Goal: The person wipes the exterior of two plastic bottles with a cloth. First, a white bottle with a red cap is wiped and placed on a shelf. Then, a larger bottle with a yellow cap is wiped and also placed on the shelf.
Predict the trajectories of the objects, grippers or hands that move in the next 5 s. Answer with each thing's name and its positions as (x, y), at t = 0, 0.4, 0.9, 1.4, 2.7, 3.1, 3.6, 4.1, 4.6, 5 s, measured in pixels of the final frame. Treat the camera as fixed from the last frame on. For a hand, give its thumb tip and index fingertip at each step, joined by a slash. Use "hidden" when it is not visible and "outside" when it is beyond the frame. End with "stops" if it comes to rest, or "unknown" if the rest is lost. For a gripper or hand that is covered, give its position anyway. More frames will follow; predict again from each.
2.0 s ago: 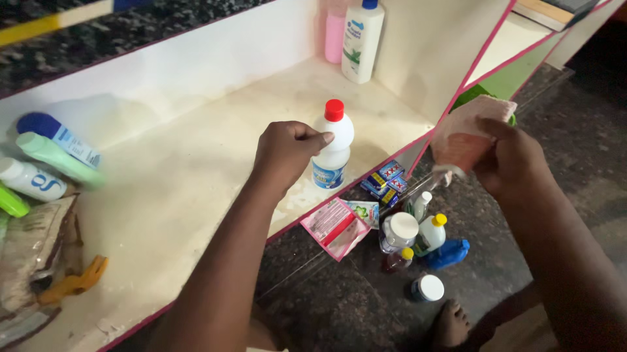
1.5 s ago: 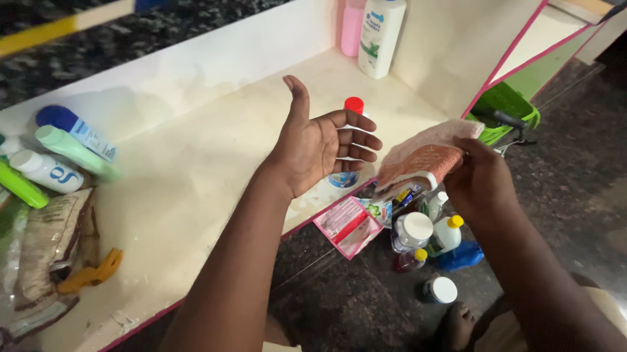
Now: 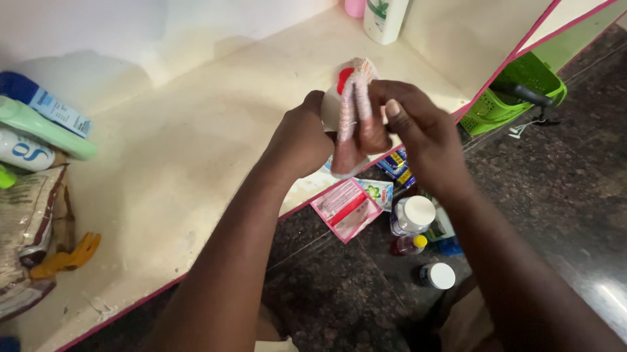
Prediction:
white bottle with red cap: (338, 112) (349, 113) (347, 116) (346, 117) (355, 129) (358, 116) (354, 122) (352, 119) (359, 125) (349, 126)
pink and white cloth: (357, 119) (359, 124) (358, 128) (357, 129) (366, 97) (367, 134) (365, 93) (370, 125) (377, 80) (373, 82)
left hand: (343, 136)/(326, 105) (335, 140)/(328, 105) (333, 145)/(325, 99) (337, 159)/(325, 100) (357, 123)/(358, 87) (339, 118)/(325, 90) (342, 76)/(298, 96) (337, 58)/(326, 90) (347, 61)/(310, 95) (353, 77)/(324, 98)
right hand: (388, 112)/(375, 92) (349, 125)/(369, 69) (353, 138)/(386, 81) (351, 148)/(382, 80) (355, 119)/(363, 83) (347, 157)/(350, 125) (345, 133)/(360, 81) (349, 144)/(357, 111) (361, 95)/(360, 83) (368, 106)/(364, 99)

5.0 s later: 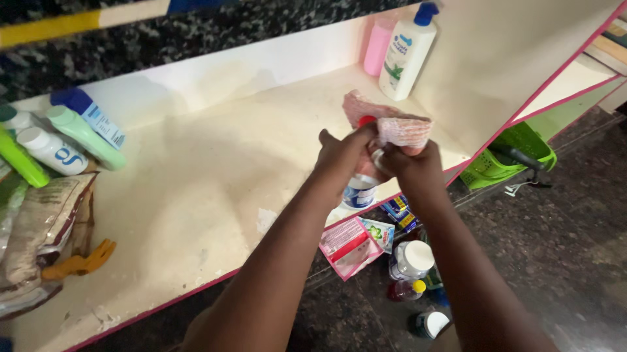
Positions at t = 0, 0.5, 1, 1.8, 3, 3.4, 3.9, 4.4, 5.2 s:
white bottle with red cap: (364, 166) (359, 160) (375, 175) (369, 162) (387, 160) (395, 159) (406, 176) (407, 169) (390, 159)
pink and white cloth: (390, 132) (367, 161) (402, 153) (381, 163) (403, 151) (407, 153) (420, 170) (425, 172) (400, 165)
left hand: (374, 127)/(344, 140) (363, 121)/(367, 124) (394, 138)/(332, 111) (376, 124)/(384, 128) (413, 125)/(354, 133) (414, 128)/(355, 132) (421, 159)/(368, 137) (424, 142)/(373, 146) (405, 137)/(383, 143)
right hand: (384, 152)/(380, 145) (346, 181)/(366, 148) (373, 181)/(377, 159) (357, 186)/(383, 135) (372, 176)/(403, 130) (380, 178)/(412, 136) (398, 207)/(410, 149) (405, 192)/(420, 159) (374, 187)/(408, 139)

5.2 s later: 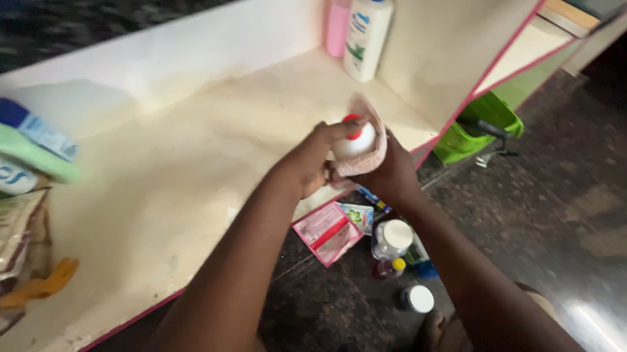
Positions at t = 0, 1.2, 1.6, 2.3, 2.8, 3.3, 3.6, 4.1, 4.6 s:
white bottle with red cap: (353, 147) (360, 149) (360, 155) (356, 141) (366, 146) (368, 152) (367, 156) (364, 152) (375, 130)
pink and white cloth: (364, 152) (373, 148) (373, 141) (366, 154) (376, 136) (386, 138) (379, 143) (387, 119) (382, 117)
left hand: (360, 123)/(347, 130) (372, 123)/(333, 124) (367, 126)/(350, 126) (361, 120)/(314, 123) (381, 120)/(383, 123) (384, 117)/(390, 129) (380, 121)/(385, 124) (371, 94)/(388, 105) (384, 94)/(370, 103)
right hand: (340, 177)/(370, 123) (347, 177)/(372, 120) (356, 162)/(375, 113) (344, 177)/(368, 125) (353, 165)/(377, 112) (387, 143)/(379, 121) (372, 156)/(367, 130) (381, 130)/(382, 106) (357, 146)/(389, 92)

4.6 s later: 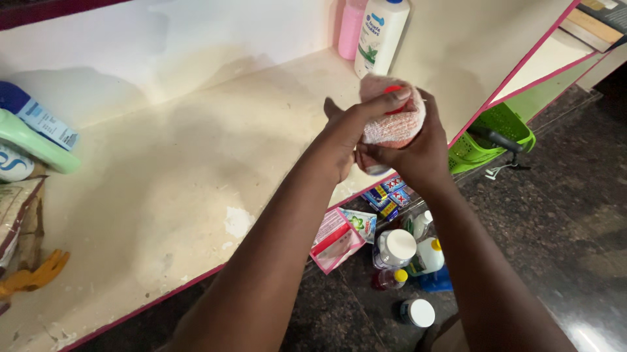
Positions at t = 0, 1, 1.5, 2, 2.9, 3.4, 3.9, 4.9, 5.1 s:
white bottle with red cap: (384, 132) (382, 150) (380, 148) (383, 152) (382, 156) (392, 161) (389, 157) (386, 144) (392, 151)
pink and white cloth: (392, 119) (393, 140) (386, 136) (391, 141) (391, 139) (407, 149) (398, 144) (413, 138) (404, 146)
left hand: (395, 95)/(379, 105) (394, 126)/(376, 127) (391, 121)/(370, 123) (393, 125)/(389, 127) (393, 120)/(376, 133) (406, 124)/(352, 121) (405, 121)/(355, 122) (399, 118)/(354, 123) (416, 123)/(373, 125)
right hand: (365, 147)/(400, 94) (382, 143)/(381, 105) (379, 150)/(384, 111) (385, 150)/(389, 117) (380, 154)/(392, 105) (397, 169)/(399, 113) (394, 157)/(396, 117) (408, 140)/(405, 107) (399, 151)/(400, 119)

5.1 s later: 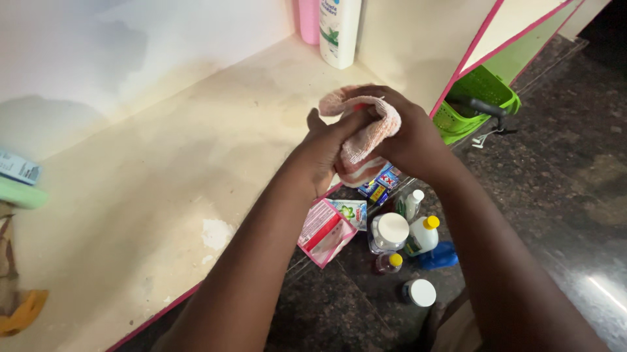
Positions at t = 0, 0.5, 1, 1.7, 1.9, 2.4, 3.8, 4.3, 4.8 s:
white bottle with red cap: (356, 139) (358, 137) (360, 129) (355, 123) (358, 122) (360, 128) (357, 120) (361, 112) (369, 112)
pink and white cloth: (365, 132) (363, 134) (367, 150) (367, 132) (364, 141) (409, 103) (390, 118) (398, 94) (398, 98)
left hand: (372, 107)/(338, 112) (367, 105)/(313, 119) (360, 104)/(305, 117) (364, 100)/(305, 115) (356, 98)/(304, 120) (353, 88)/(363, 105) (377, 117)/(371, 107) (382, 105)/(372, 105) (375, 111)/(364, 97)
right hand: (361, 138)/(356, 104) (349, 144)/(356, 95) (340, 170)/(360, 117) (338, 157)/(367, 97) (333, 159)/(360, 107) (398, 122)/(401, 93) (386, 106)/(377, 118) (423, 86)/(382, 83) (399, 83)/(386, 85)

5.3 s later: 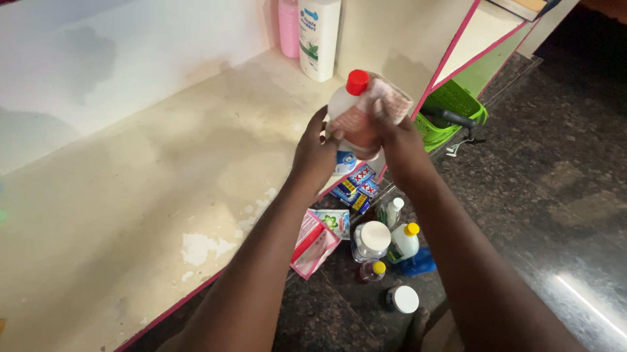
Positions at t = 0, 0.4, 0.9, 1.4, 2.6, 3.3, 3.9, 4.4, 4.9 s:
white bottle with red cap: (346, 121) (344, 125) (346, 130) (331, 136) (325, 128) (369, 125) (381, 116) (339, 96) (289, 57)
pink and white cloth: (372, 112) (364, 98) (359, 100) (355, 120) (348, 111) (404, 102) (438, 116) (381, 108) (321, 63)
left hand: (343, 132)/(328, 108) (334, 142)/(320, 111) (323, 149)/(322, 111) (310, 129)/(299, 98) (310, 96)/(322, 110) (344, 120)/(345, 136) (295, 120)/(301, 140) (303, 137)/(298, 166) (274, 132)/(273, 141)
right hand: (379, 106)/(369, 107) (358, 100)/(367, 81) (339, 107)/(358, 84) (342, 140)/(342, 109) (333, 126)/(343, 99) (382, 96)/(398, 92) (431, 108)/(433, 104) (379, 96)/(392, 98) (310, 54)/(316, 63)

